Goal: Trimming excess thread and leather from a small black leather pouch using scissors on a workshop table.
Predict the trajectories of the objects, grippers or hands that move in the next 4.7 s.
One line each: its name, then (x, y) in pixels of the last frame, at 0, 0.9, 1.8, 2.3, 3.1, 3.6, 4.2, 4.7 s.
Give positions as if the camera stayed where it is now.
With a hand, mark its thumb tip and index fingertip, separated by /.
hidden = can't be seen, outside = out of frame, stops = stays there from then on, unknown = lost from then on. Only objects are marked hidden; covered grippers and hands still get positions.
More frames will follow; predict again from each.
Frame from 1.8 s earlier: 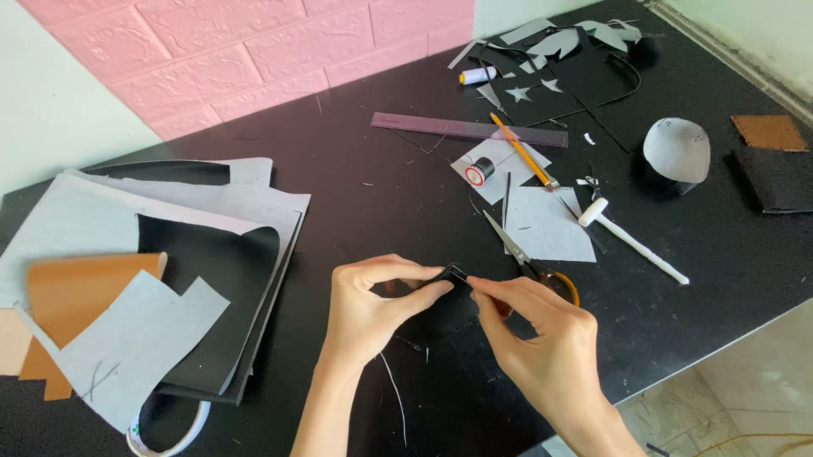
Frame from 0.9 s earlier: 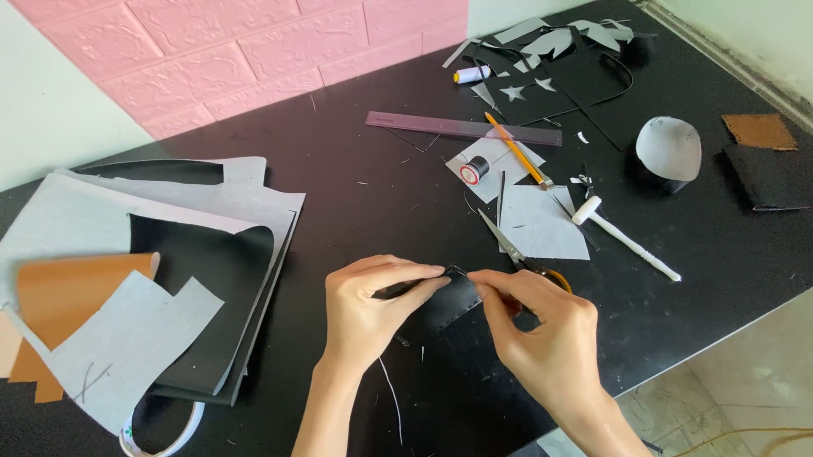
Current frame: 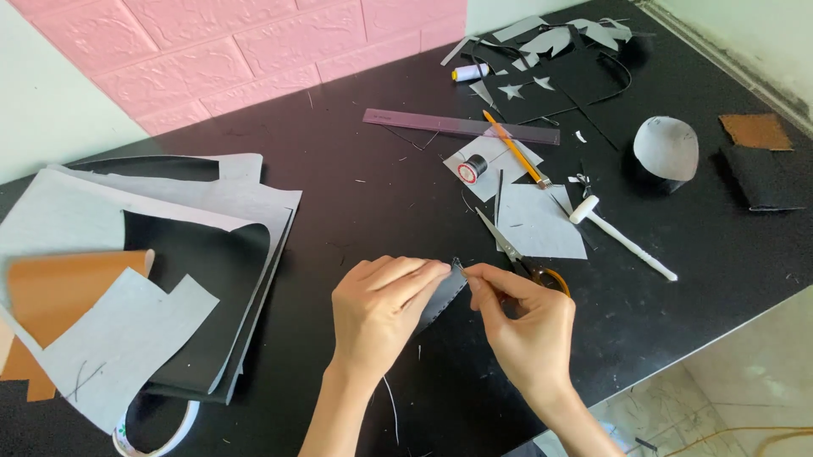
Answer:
small black leather pouch: (429, 294) (417, 251) (416, 243) stops
sewing needle with thread: (461, 270) (445, 254) (447, 256) (447, 259) (455, 264) (449, 252) (443, 237) (451, 242)
left hand: (443, 270)/(443, 270) (427, 274)/(439, 265) (427, 267)/(441, 265) (426, 274)/(438, 269) (428, 284)/(439, 283) (425, 270)/(439, 266) (419, 260)/(434, 265) (428, 265)/(442, 261)
right hand: (480, 281)/(466, 273) (450, 263)/(446, 260) (451, 266)/(447, 262) (450, 267)/(448, 265) (468, 272)/(463, 263) (455, 249)/(457, 246) (435, 246)/(427, 240) (462, 243)/(454, 245)

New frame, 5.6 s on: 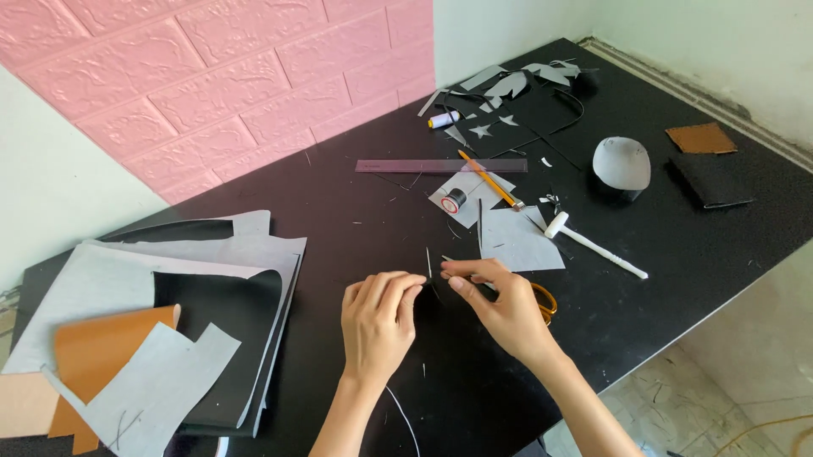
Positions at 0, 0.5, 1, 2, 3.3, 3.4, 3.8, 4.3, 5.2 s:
small black leather pouch: (423, 294) (410, 280) (409, 278) (376, 274) (332, 277) (332, 278) (333, 280) (331, 280) (335, 273)
sewing needle with thread: (429, 263) (438, 299) hidden hidden (340, 261) stops
left hand: (413, 283)/(420, 280) (434, 312)/(437, 309) (436, 310)/(441, 305) (396, 274)/(400, 272) (326, 257)/(335, 260) stops
right hand: (451, 282)/(442, 264) (447, 308)/(439, 296) (454, 306)/(440, 300) (405, 270)/(396, 267) (339, 270)/(339, 261) (339, 272)/(338, 262) (341, 274)/(338, 267) (347, 270)/(341, 263) (344, 265)/(352, 271)

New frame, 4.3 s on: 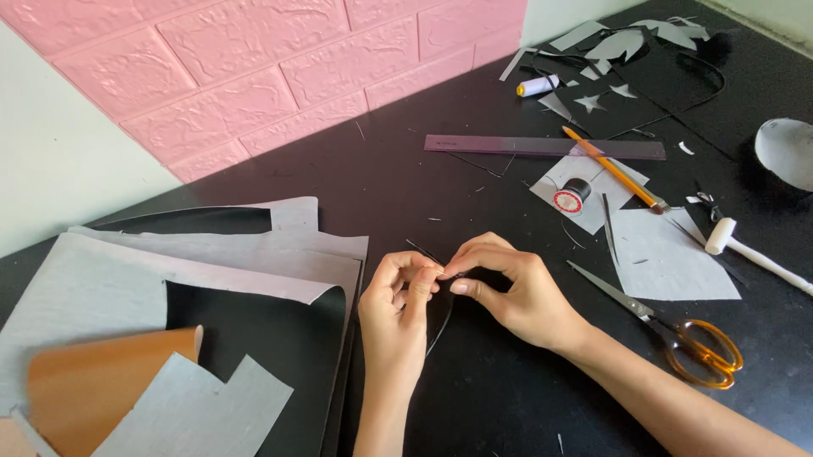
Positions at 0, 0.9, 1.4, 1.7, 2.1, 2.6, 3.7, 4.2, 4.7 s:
small black leather pouch: (431, 301) (439, 293) (444, 300) (444, 301) (423, 297) (425, 297) (428, 264) (460, 274) (465, 260)
sewing needle with thread: (440, 275) (447, 274) (445, 277) (440, 275) (421, 265) (429, 261) (465, 246) (530, 208) (602, 156)
left hand: (430, 266)/(435, 271) (435, 267)/(441, 275) (435, 273)/(444, 281) (431, 272)/(440, 283) (401, 262)/(408, 265) (413, 260)/(419, 265) (459, 303)/(461, 254) (458, 306)/(495, 295) (450, 301)/(488, 260)
right hand: (451, 288)/(441, 277) (452, 281)/(463, 290) (455, 284)/(447, 286) (452, 287)/(445, 296) (447, 282)/(446, 285) (481, 252)/(478, 261) (476, 247)/(465, 238) (532, 203)/(525, 199) (616, 158)/(593, 157)

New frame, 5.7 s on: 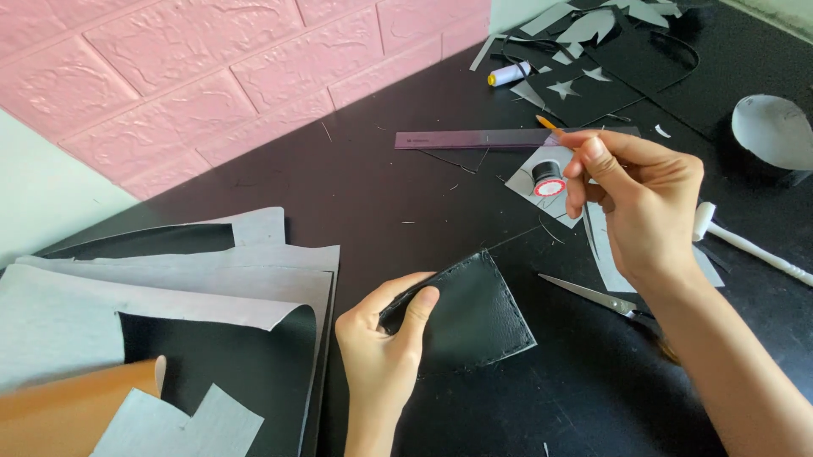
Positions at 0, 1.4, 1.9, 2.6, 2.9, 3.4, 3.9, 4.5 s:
small black leather pouch: (457, 314) (438, 341) stops
orange-handled scissors: (633, 312) (633, 312) (644, 310) (636, 319) (558, 355) (502, 378) (501, 402) (505, 382)
sewing needle with thread: (569, 149) (389, 254) hidden hidden hidden hidden hidden hidden
left hand: (431, 288)/(431, 274) (423, 285)/(435, 278) (383, 267)/(394, 257) (377, 268)/(392, 258) (377, 270)/(393, 262) (383, 270)/(398, 262) (373, 270)/(390, 258) (370, 269)/(385, 254)
right hand: (584, 142)/(563, 138) (387, 260)/(373, 263) (704, 350)/(701, 325) (693, 362)/(680, 358) (575, 422)/(571, 435) (522, 405)/outside (523, 450)/outside (535, 373)/(512, 396)

